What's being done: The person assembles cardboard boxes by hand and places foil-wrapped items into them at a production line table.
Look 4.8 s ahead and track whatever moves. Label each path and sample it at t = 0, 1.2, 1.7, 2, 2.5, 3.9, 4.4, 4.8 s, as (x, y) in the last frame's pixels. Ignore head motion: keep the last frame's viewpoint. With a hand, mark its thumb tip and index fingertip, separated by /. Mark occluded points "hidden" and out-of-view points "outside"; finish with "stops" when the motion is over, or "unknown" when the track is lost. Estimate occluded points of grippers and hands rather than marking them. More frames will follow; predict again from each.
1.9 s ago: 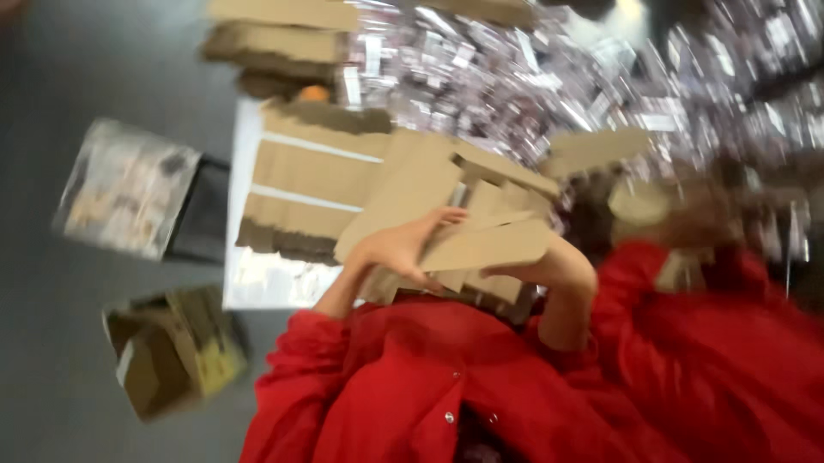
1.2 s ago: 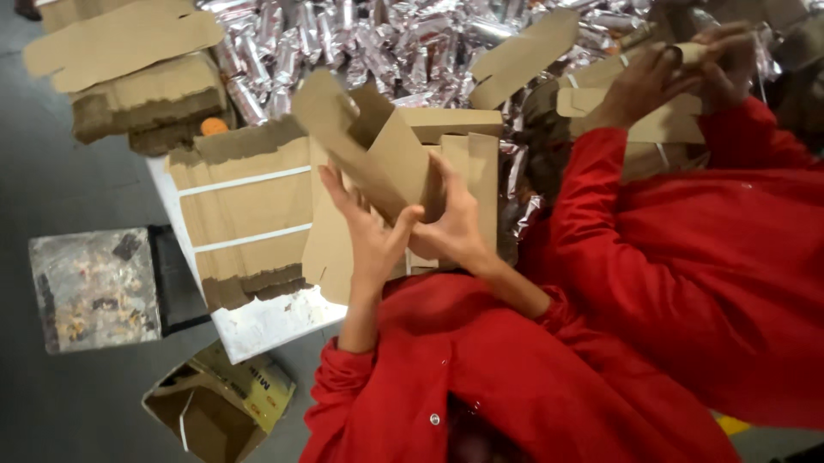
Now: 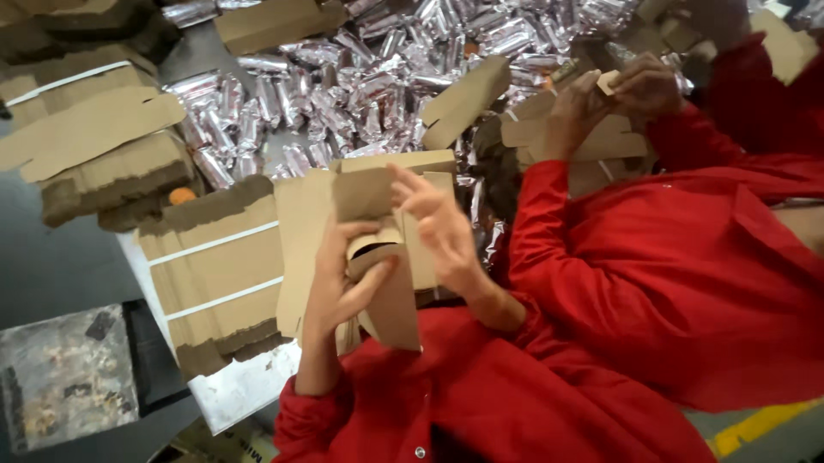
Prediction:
brown cardboard carton: (380, 264) (401, 298) (410, 291) (408, 293) (406, 297) hidden hidden hidden
brown cardboard carton: (303, 244) (303, 244) (303, 244) (303, 244) (303, 244) (342, 274) (364, 289) (294, 285)
left hand: (384, 259)/(370, 228) (429, 272)/(360, 216) (435, 272)/(374, 219) (433, 276)/(380, 218) (424, 267)/(399, 228) (348, 310)/(365, 263) (367, 348)/(379, 272) (322, 322)/(316, 251)
right hand: (423, 219)/(398, 203) (415, 249)/(403, 238) (417, 250)/(426, 239) (423, 253)/(425, 249) (413, 253)/(405, 240) (354, 250)/(354, 243) (390, 302)/(375, 272) (392, 284)/(391, 212)

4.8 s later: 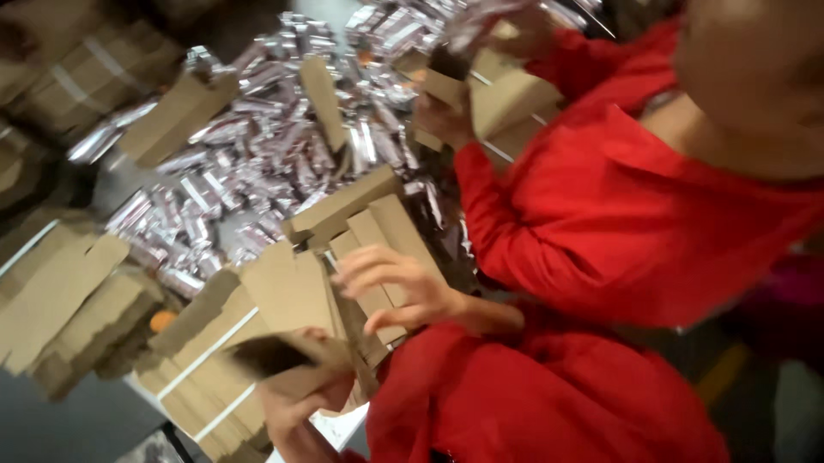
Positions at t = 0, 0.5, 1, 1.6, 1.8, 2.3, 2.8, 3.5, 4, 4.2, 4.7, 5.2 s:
brown cardboard carton: (299, 363) (258, 331) (295, 339) (341, 347) (342, 347) (349, 355) (345, 355) (290, 333) (370, 104) (396, 62) stops
brown cardboard carton: hidden hidden hidden hidden hidden hidden hidden hidden hidden hidden (303, 301) (299, 333)
brown cardboard carton: (286, 289) (286, 289) (286, 289) (286, 289) (286, 289) (286, 289) (286, 289) (286, 289) (243, 294) (277, 295) (285, 269) (249, 252)
left hand: (331, 396)/(300, 330) (307, 327)/(194, 374) (331, 331)/(250, 334) (368, 345)/(303, 321) (372, 349)/(304, 321) (368, 341)/(292, 310) (367, 344)/(280, 308) (296, 323)/(210, 314) (290, 308)/(238, 318) (284, 302)/(266, 307) (332, 303)/(327, 318) (344, 332)/(320, 323)
right hand: (371, 345)/(339, 283) (329, 354)/(317, 295) (322, 353)/(292, 301) (304, 300)/(285, 258) (319, 265)/(314, 226) (330, 326)/(312, 313) (321, 343)/(313, 335) (343, 355)/(316, 289) (366, 223)/(370, 189) (360, 313)/(351, 289) (329, 322)/(333, 287) (314, 304)/(318, 277)

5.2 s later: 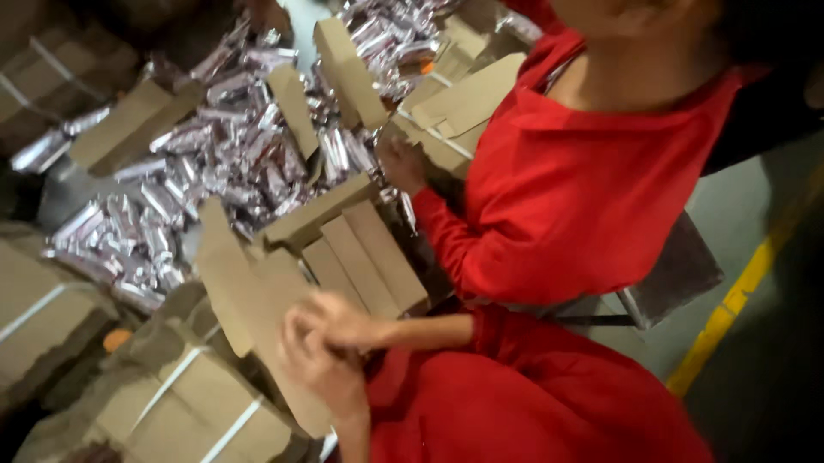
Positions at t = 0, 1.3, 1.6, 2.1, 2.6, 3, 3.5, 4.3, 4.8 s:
brown cardboard carton: (290, 337) (364, 353) (349, 356) (304, 288) (267, 311) (284, 301) stops
left hand: (338, 329)/(315, 320) (362, 399)/(353, 328) (358, 397)/(333, 329) (320, 298)/(240, 289) (297, 300)/(210, 306) (335, 301)/(242, 303) (329, 295)/(264, 297) (330, 297)/(266, 288) (324, 284)/(234, 305)
right hand: (304, 308)/(304, 286) (397, 360)/(362, 342) (397, 377)/(362, 356) (332, 313)/(327, 254) (330, 338)/(288, 299) (302, 312)/(275, 310) (287, 263)/(257, 252) (308, 287)/(272, 286) (298, 288)/(280, 286)

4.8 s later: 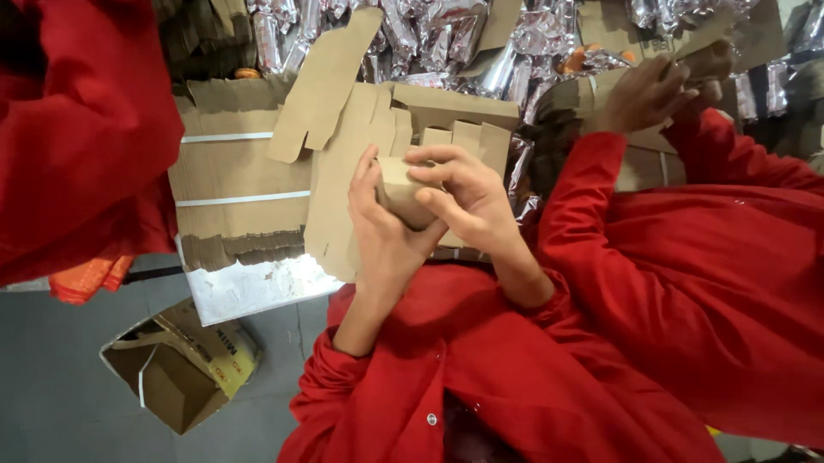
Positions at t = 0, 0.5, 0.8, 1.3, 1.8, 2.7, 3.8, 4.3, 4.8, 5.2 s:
brown cardboard carton: (409, 197) (413, 196) (409, 196) (401, 195) (416, 205) (569, 77) hidden hidden hidden hidden
brown cardboard carton: (323, 85) (323, 85) (323, 85) (323, 85) (323, 85) (331, 87) (383, 153) (368, 191) (407, 207) (394, 194)
left hand: (448, 207)/(375, 166) (444, 211)/(386, 169) (446, 208)/(375, 167) (430, 206)/(371, 165) (419, 219)/(387, 171) (375, 175)/(309, 146) (304, 217)/(309, 220) (318, 204)/(362, 175) (394, 208)/(378, 161) (401, 229)/(412, 183)
right hand: (427, 192)/(416, 179) (406, 202)/(406, 175) (417, 194)/(412, 185) (412, 206)/(409, 199) (412, 212)/(414, 202) (567, 61)/(642, 35) (440, 141)/(429, 130) (401, 183)/(412, 164) (410, 208)/(406, 193) (410, 202)/(437, 135)

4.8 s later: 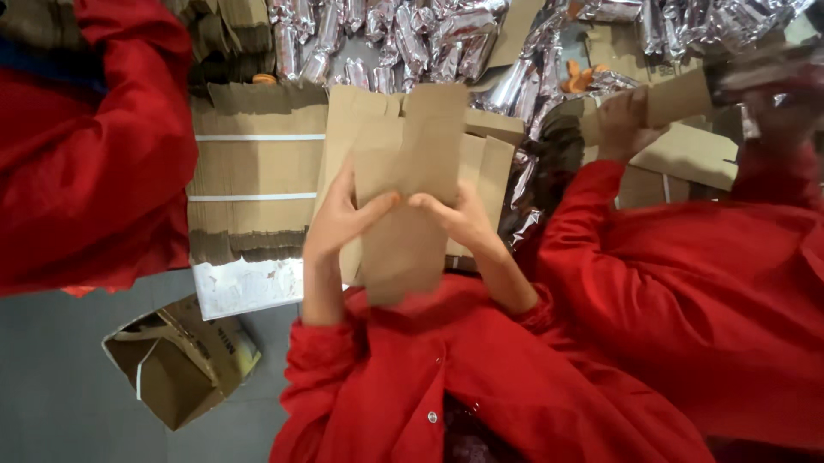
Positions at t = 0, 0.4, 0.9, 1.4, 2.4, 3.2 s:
brown cardboard carton: (407, 199) (394, 184) (400, 223) (399, 232) (380, 242) (383, 152)
left hand: (390, 196)/(379, 150) (396, 218)/(412, 175) (405, 269)/(411, 215) (405, 254)/(418, 216) (386, 268)/(378, 208) (411, 216)/(406, 150)
right hand: (407, 199)/(406, 185) (407, 193)/(435, 126) (431, 250)/(419, 215) (406, 234)/(415, 217) (417, 270)/(409, 221) (399, 221)/(415, 157)

